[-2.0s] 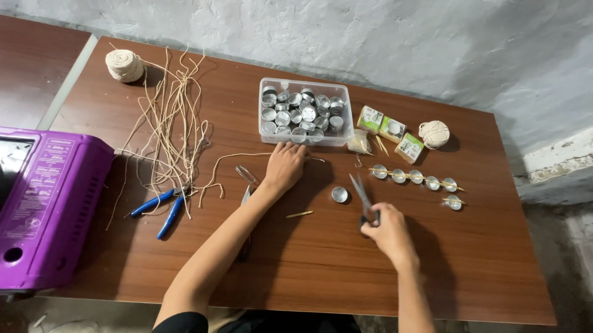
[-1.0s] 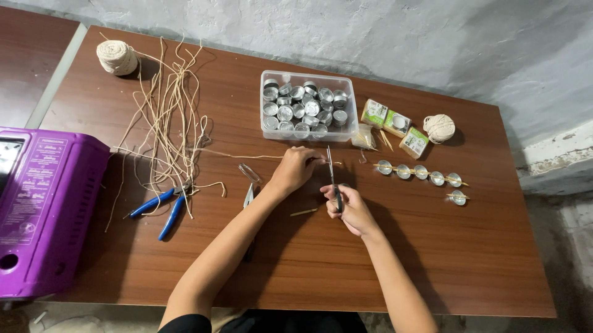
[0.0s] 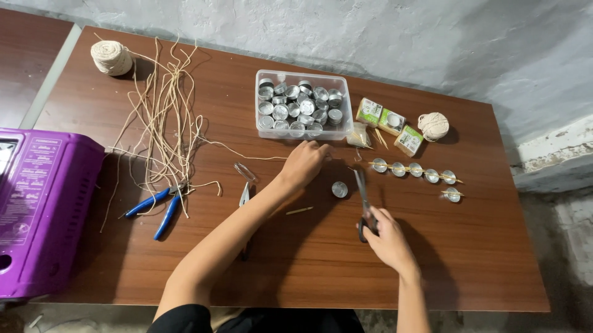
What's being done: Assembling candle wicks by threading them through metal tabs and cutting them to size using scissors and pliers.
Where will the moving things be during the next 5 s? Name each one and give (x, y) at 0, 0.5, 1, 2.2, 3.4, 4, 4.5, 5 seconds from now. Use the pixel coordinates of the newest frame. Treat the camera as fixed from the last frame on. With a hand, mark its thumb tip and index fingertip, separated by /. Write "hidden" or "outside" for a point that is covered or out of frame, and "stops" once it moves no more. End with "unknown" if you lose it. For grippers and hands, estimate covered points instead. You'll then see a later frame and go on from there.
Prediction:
black-handled scissors: (365, 209) (381, 216) (384, 224) stops
thin wooden wick-holder stick: (299, 211) (299, 211) (304, 211) (319, 191) (328, 179) stops
short cut wick piece: (351, 168) (351, 168) (351, 168) hidden (335, 186) (332, 180) stops
left hand: (327, 157)/(328, 153) (319, 162)/(320, 147) (303, 217)/(298, 202) (321, 187)/(318, 180) (324, 168)/(322, 165) (319, 164)/(318, 163) (324, 164)/(320, 165) (328, 172)/(322, 172)
right hand: (360, 230)/(365, 209) (380, 237)/(390, 214) (367, 194)/(371, 187) (354, 175)/(356, 175) (332, 187)/(336, 180) (331, 183)/(335, 177) (336, 181)/(338, 180) (334, 177)/(334, 175)

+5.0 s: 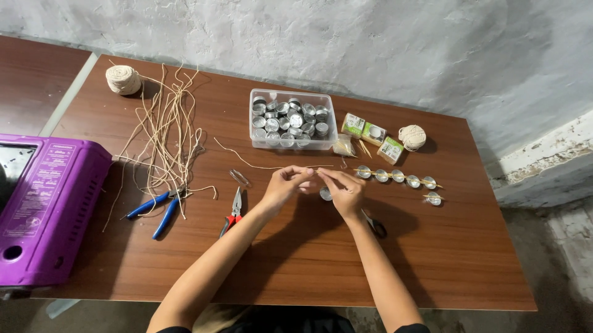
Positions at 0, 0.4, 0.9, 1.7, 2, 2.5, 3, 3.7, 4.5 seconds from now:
thin wooden wick-holder stick: (314, 173) (313, 175) (310, 177) (312, 180) (316, 179) (313, 182) (313, 181) (316, 184) (329, 190)
short cut wick piece: (317, 175) (316, 174) hidden hidden (310, 180) (311, 182) (313, 181) (316, 184) (330, 189)
left hand: (314, 170)/(310, 172) (310, 175)/(308, 175) (307, 179)/(305, 179) (313, 179)/(309, 179) (310, 178)/(308, 179) (308, 178)/(305, 180) (311, 178)/(308, 178) (315, 182)/(312, 183) (322, 188)/(318, 182)
right hand: (319, 172)/(318, 170) (319, 176)/(319, 172) (313, 181)/(315, 181) (312, 183)/(313, 182) (312, 182)/(321, 173) (315, 182)/(312, 181) (316, 180)/(312, 182) (319, 181)/(316, 184) (339, 192)/(336, 190)

